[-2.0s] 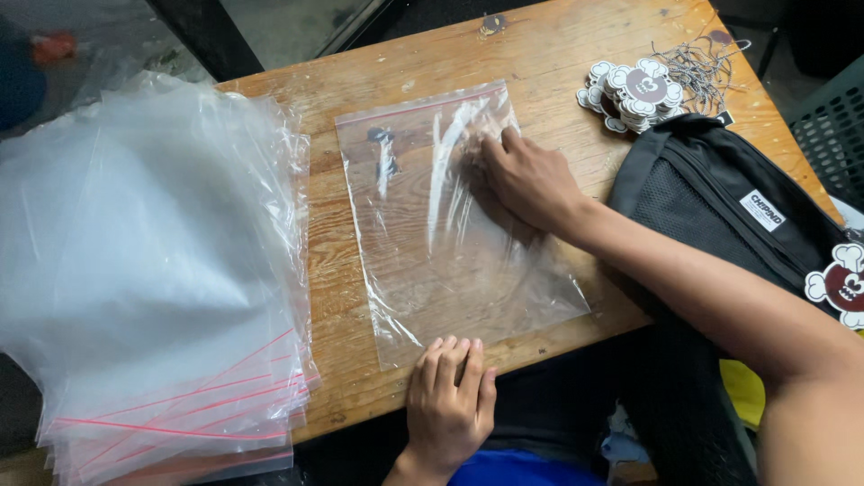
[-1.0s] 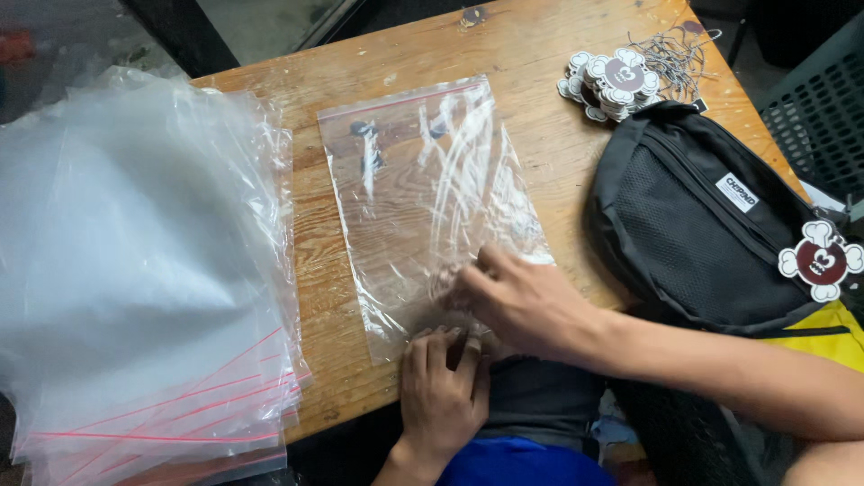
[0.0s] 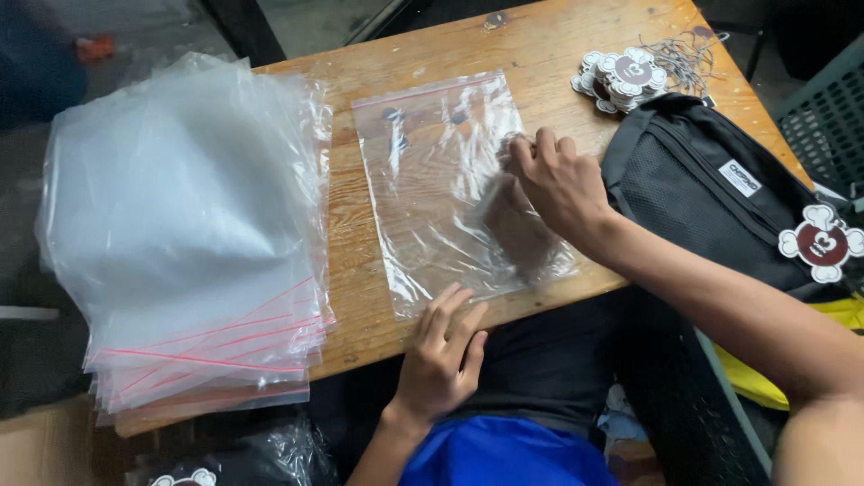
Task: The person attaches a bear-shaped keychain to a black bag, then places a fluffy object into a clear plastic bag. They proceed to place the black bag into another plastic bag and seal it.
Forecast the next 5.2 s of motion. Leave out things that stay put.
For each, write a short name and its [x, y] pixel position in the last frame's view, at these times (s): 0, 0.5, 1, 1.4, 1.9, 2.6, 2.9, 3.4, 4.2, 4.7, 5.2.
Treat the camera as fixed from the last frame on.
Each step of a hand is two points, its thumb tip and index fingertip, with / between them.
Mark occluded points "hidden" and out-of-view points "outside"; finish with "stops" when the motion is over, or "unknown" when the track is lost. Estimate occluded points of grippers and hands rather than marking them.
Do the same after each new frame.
clear plastic zip bag: [456, 193] [456, 193] [456, 193] [456, 193] [456, 193] [485, 193] [546, 206] [491, 198] [431, 189] [440, 183] [440, 183]
fluffy brown cloth: [520, 155] [379, 294] [359, 171] [359, 78] [408, 297] [595, 154] [698, 136] [655, 250] [571, 231] [433, 277] [387, 281]
left hand: [481, 338]/[486, 313] [443, 340]/[434, 331] [442, 337]/[430, 309] [442, 338]/[430, 310] [400, 347]/[404, 336] [422, 362]/[399, 333] [525, 342]/[453, 286] [414, 227]/[393, 186] [410, 276]/[377, 247] [460, 340]/[433, 309] [453, 344]/[430, 332]
right hand: [528, 172]/[526, 160] [396, 304]/[394, 292] [368, 184]/[359, 170] [363, 82]/[357, 68] [418, 340]/[410, 276] [586, 169]/[539, 175] [700, 167]/[623, 131] [620, 246]/[641, 233] [545, 269]/[597, 225] [439, 301]/[451, 274] [403, 306]/[401, 288]

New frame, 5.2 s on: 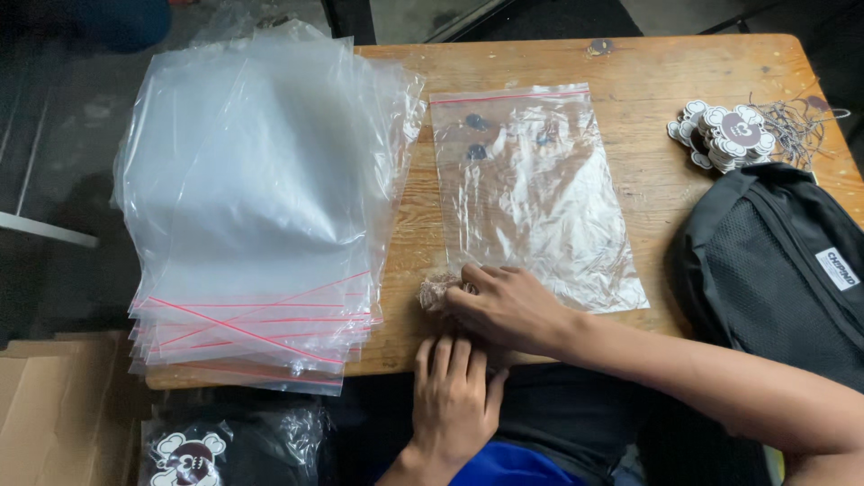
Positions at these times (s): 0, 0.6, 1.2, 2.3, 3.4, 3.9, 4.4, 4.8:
fluffy brown cloth: [445, 293] [436, 200] [447, 91] [466, 309] [492, 100] [553, 118] [509, 279] [520, 219]
left hand: [504, 376]/[481, 356] [507, 357]/[483, 333] [484, 340]/[479, 329] [491, 375]/[491, 365] [495, 353]/[488, 339] [508, 362]/[496, 343] [536, 353]/[522, 344] [539, 352]/[526, 333]
right hand: [457, 322]/[459, 304] [458, 226]/[443, 207] [471, 92]/[450, 78] [480, 336]/[476, 317] [491, 110]/[501, 103] [548, 122]/[565, 118] [516, 312]/[526, 293] [526, 238]/[534, 228]

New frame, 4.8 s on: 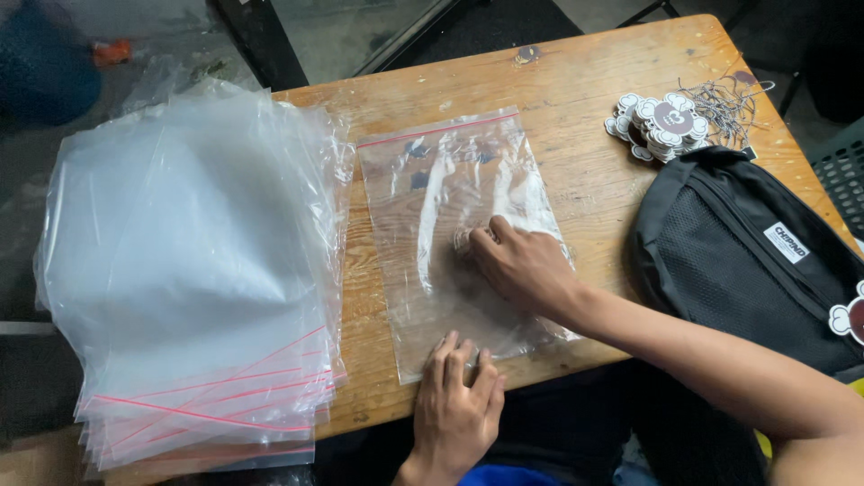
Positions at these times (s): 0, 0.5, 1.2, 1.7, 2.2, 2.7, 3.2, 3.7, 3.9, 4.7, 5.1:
fluffy brown cloth: [470, 243] [492, 124] [496, 272] [522, 253] [562, 171] [385, 341] [383, 202] [431, 91] [490, 73] [317, 258] [248, 275]
left hand: [505, 382]/[490, 363] [503, 382]/[489, 362] [509, 387]/[494, 360] [519, 377]/[504, 368] [518, 389]/[504, 369] [435, 409]/[433, 404] [438, 392]/[432, 395] [436, 392]/[429, 406] [437, 394]/[428, 411] [422, 428]/[409, 404] [434, 428]/[415, 386]
right hand: [480, 261]/[486, 250] [500, 141]/[505, 127] [501, 288]/[515, 270] [527, 278]/[533, 266] [569, 188]/[576, 181] [399, 363]/[386, 347] [384, 212]/[379, 197] [425, 94]/[431, 85] [492, 84]/[502, 76] [295, 273]/[316, 238] [345, 332]/[341, 289]

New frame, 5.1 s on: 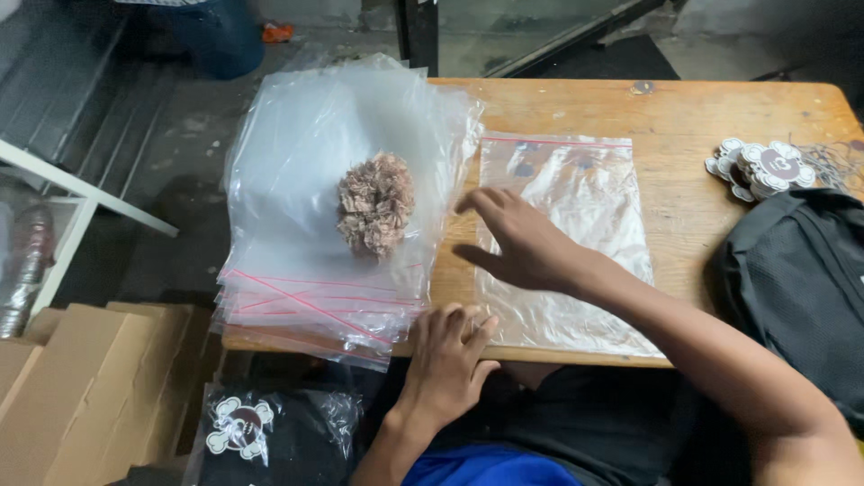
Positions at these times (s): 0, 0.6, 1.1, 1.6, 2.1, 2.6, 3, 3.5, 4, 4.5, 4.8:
clear plastic zip bag: [564, 243] [591, 259] [642, 195] [560, 199] [583, 211] [577, 199] stops
black waist bag with hang tag: [803, 290] [803, 290] [803, 290] [803, 290] [803, 290] [803, 290] [825, 306] [831, 318] [772, 325] [621, 293] [631, 318]
left hand: [500, 372]/[496, 326] [526, 318]/[496, 228] [548, 309]/[540, 298] [530, 281]/[504, 276] [528, 323]/[520, 293] [620, 327]/[617, 303] [748, 285]/[703, 252] [773, 260]/[764, 236] [702, 262]/[701, 224] [455, 263]/[510, 250] [481, 270]/[568, 287]
right hand: [456, 257]/[462, 222] [744, 309]/[728, 308] [753, 63]/[753, 64] [554, 274]/[573, 236] [572, 316]/[577, 271] [757, 332]/[773, 305] outside outside outside [817, 335]/[835, 228] [811, 231]/[807, 132]

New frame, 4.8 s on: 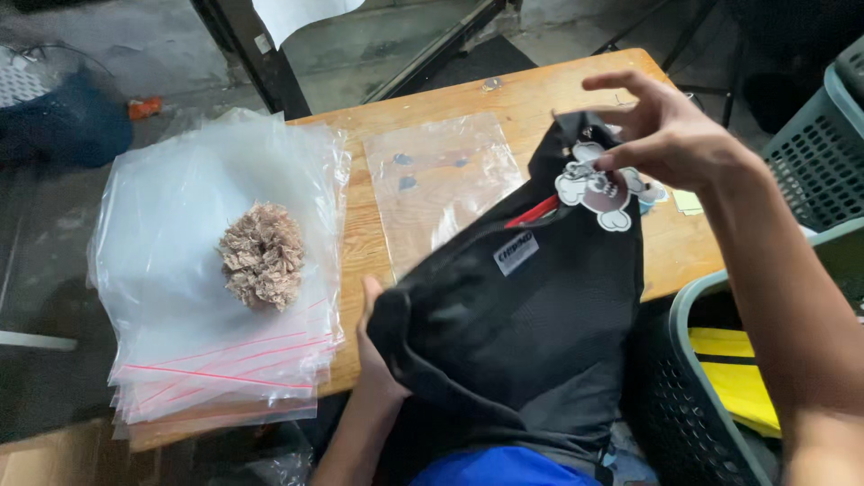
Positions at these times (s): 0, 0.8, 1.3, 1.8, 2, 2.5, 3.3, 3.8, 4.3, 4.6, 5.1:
black waist bag with hang tag: [524, 290] [510, 303] [504, 290] [514, 309] [513, 324] [521, 321] [540, 319] [582, 319] [590, 317] [593, 312] [606, 316]
left hand: [373, 288]/[454, 280] [470, 355]/[474, 331] [442, 350]/[460, 318] [468, 352]/[475, 313] [458, 335]/[458, 335] [484, 315]/[475, 278] [404, 283]/[415, 257] [440, 318]/[432, 302] [444, 312]/[438, 307] [441, 313]/[438, 313] [436, 305]/[440, 309]
right hand: [611, 178]/[587, 100] [488, 216]/[507, 187] [564, 230]/[587, 179] [571, 354]/[556, 323] [557, 371]/[562, 344] [558, 366]/[555, 338] [575, 375]/[589, 342] [619, 377]/[626, 340] [631, 374]/[625, 345] [635, 371]/[625, 347] [651, 375]/[629, 362]

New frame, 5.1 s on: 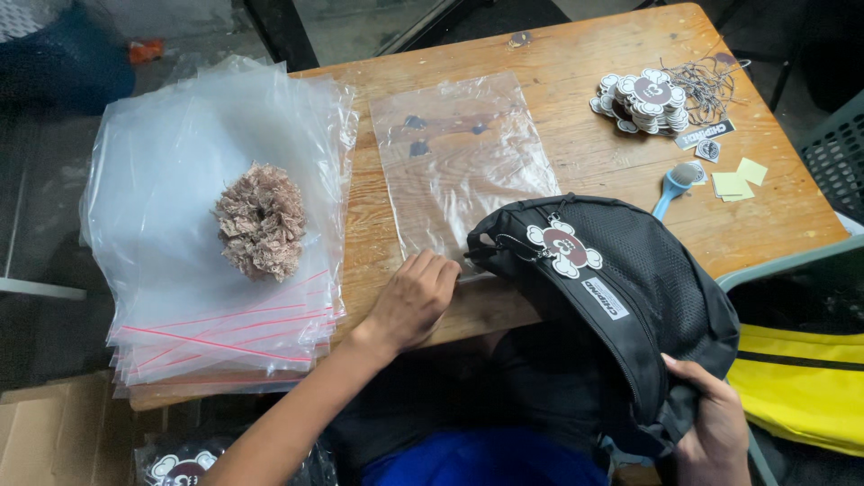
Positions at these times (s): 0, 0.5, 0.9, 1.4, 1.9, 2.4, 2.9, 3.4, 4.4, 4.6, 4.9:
clear plastic zip bag: [463, 173] [464, 173] [466, 172] [465, 171] [456, 170] [457, 170] [470, 169] [469, 161] [441, 158] [438, 155] [434, 153]
black waist bag with hang tag: [625, 305] [625, 310] [625, 308] [613, 318] [606, 310] [670, 310] [574, 362] [606, 328] [564, 305] [565, 307] [551, 306]
left hand: [445, 285]/[448, 290] [449, 279]/[452, 279] [443, 292]/[449, 278] [460, 283]/[451, 268] [458, 294]/[446, 252] [452, 259]/[447, 251] [485, 270]/[434, 214] [461, 266]/[451, 242] [456, 257]/[452, 245] [460, 237]/[458, 227] [476, 225]/[467, 205]
right hand: [667, 370]/[644, 354] [667, 372]/[647, 350] [669, 371]/[645, 351] [651, 369]/[670, 340] [635, 350]/[653, 316] [718, 374]/[720, 344] [670, 409]/[651, 369] [667, 376]/[671, 363] [587, 367]/[604, 331] [588, 371]/[603, 331] [572, 362]/[586, 329]

